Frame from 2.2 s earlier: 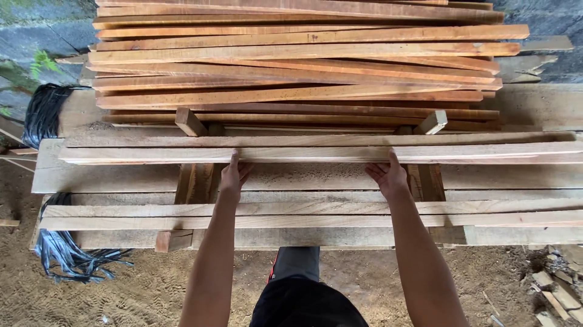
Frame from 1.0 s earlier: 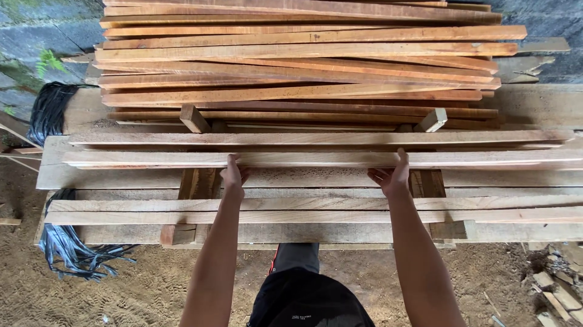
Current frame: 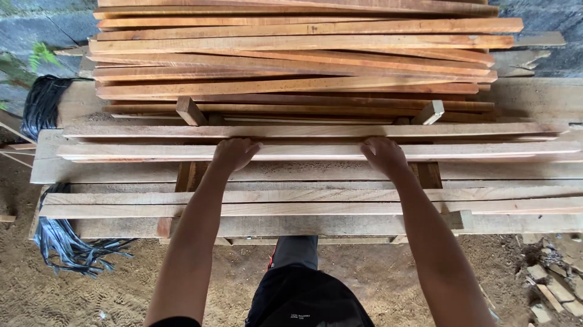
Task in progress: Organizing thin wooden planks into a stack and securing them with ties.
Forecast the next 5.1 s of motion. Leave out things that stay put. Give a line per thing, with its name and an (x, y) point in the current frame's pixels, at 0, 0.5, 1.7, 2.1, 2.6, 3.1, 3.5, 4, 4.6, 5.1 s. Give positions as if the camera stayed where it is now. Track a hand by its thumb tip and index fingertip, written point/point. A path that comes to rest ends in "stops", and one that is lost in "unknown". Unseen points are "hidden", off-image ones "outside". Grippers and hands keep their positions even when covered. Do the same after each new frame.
bunch of pale wooden planks: (321, 152) (324, 155) (319, 185) stops
left hand: (260, 145)/(247, 150) (263, 146)/(249, 155) (258, 181)/(248, 185) (253, 176)/(245, 186) (305, 180)/(301, 182) (226, 177)/(221, 182) (224, 177)/(220, 184) (221, 179)/(220, 187) (237, 176)/(226, 180) (252, 138)/(241, 118)
right hand: (359, 146)/(367, 145) (351, 151)/(368, 149) (354, 185)/(366, 186) (358, 184)/(371, 188) (307, 185)/(314, 185) (379, 180)/(385, 184) (378, 178)/(388, 188) (380, 179)/(388, 188) (372, 174)/(379, 174) (356, 152)/(363, 130)

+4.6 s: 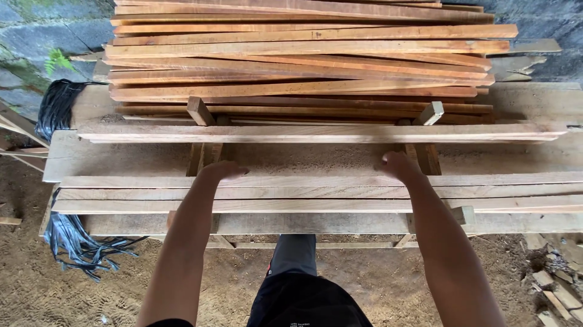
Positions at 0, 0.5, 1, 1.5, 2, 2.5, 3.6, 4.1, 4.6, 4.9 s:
bunch of pale wooden planks: (322, 133) (324, 128) (325, 126) (324, 126) (322, 126) (324, 132) (326, 161) stops
left hand: (248, 170)/(236, 174) (263, 134)/(251, 115) (267, 129)/(255, 125) (268, 127)/(255, 129) (267, 127)/(252, 129) (267, 133)/(251, 133) (267, 161)/(251, 156) (258, 158)/(250, 163) stops
right hand: (378, 168)/(385, 170) (361, 149)/(368, 128) (363, 145)/(371, 132) (357, 126)/(368, 128) (352, 126)/(367, 129) (351, 129)/(368, 132) (355, 157)/(372, 159) (366, 164)/(374, 164) (369, 160)/(384, 158) (379, 158)/(387, 157)

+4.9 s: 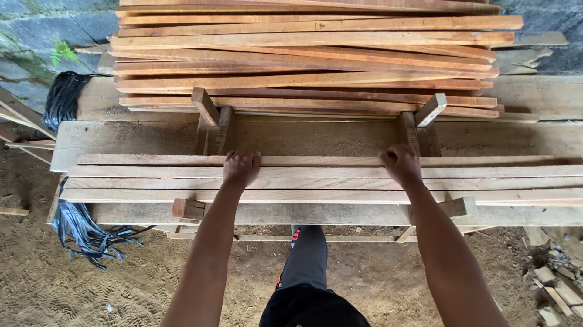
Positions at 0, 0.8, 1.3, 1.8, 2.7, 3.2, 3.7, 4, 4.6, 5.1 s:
left hand: (259, 153)/(254, 160) (255, 150)/(250, 155) (254, 149)/(254, 158) (256, 148)/(253, 156) (272, 160)/(270, 156) (275, 201)/(274, 155) (285, 204)/(279, 156) (290, 172)/(276, 155) (286, 159)/(271, 159) (340, 168)/(324, 160)
right hand: (380, 155)/(388, 154) (385, 151)/(395, 154) (372, 146)/(388, 155) (373, 152)/(388, 157) (368, 151)/(377, 147) (346, 202)/(352, 154) (352, 205)/(354, 157) (356, 198)/(357, 157) (377, 169)/(397, 159) (378, 168)/(395, 161)

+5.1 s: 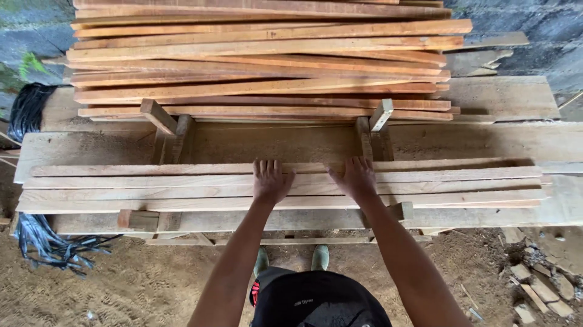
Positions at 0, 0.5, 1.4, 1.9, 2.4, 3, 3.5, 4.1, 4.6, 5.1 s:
left hand: (292, 174)/(278, 165) (290, 172)/(280, 169) (289, 174)/(278, 170) (297, 172)/(285, 177) (296, 170)/(285, 176) (295, 153)/(285, 167) (291, 156)/(282, 172) (289, 159)/(286, 169) (292, 156)/(287, 165) (295, 156)/(292, 165)
right hand: (329, 173)/(348, 165) (333, 174)/(349, 168) (398, 176)/(412, 170) (400, 179)/(416, 178) (431, 172)/(440, 173) (422, 156)/(434, 169) (420, 157)/(432, 175) (425, 160)/(433, 166) (424, 165)/(425, 157) (351, 167)/(368, 163)

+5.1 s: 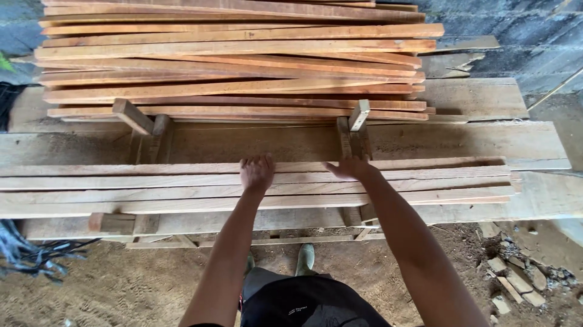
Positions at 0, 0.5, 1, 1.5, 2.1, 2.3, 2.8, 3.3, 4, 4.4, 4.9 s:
bunch of pale wooden planks: (255, 168) (252, 168) (252, 167) (248, 169) (240, 169) (240, 168) (238, 167) (238, 170) (205, 170) stops
left hand: (269, 154)/(266, 163) (255, 163)/(253, 167) (179, 159)/(176, 169) (175, 161)/(174, 167) (171, 163)/(171, 168) (171, 162)/(171, 168) (172, 161)/(171, 165) (166, 172)/(176, 166) (82, 161)/(84, 170) (86, 162)/(83, 179) (86, 163)/(83, 176)
right hand: (325, 163)/(343, 160) (287, 167)/(302, 169) (288, 165)/(303, 167) (271, 167)/(285, 173) (222, 173)/(239, 170) (223, 172)/(240, 169) (222, 170)/(238, 169) (182, 170)/(195, 171) (139, 170)/(165, 170) (131, 174)/(166, 180) (149, 171)/(165, 178)

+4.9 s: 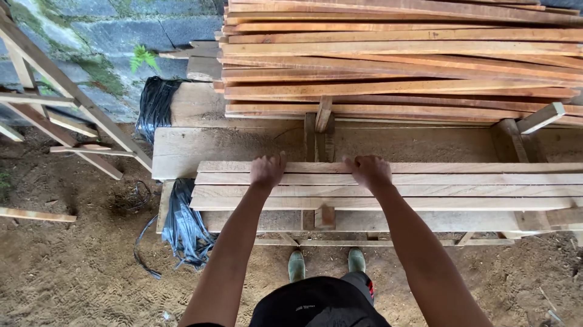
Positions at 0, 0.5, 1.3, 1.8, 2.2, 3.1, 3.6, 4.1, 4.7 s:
left hand: (283, 155)/(277, 169) (277, 164)/(279, 152) (187, 173)/(197, 161) (180, 175)/(193, 163) (209, 175)/(205, 163) (253, 196)/(232, 178) (269, 211)/(249, 187) (268, 219)/(256, 188) (237, 210)/(236, 202)
right hand: (349, 165)/(357, 173) (349, 163)/(352, 161) (343, 168)/(354, 157) (343, 171)/(355, 158) (338, 177)/(352, 162) (338, 194)/(352, 168) (339, 205)/(351, 180) (308, 184)/(317, 174) (314, 193)/(323, 188)

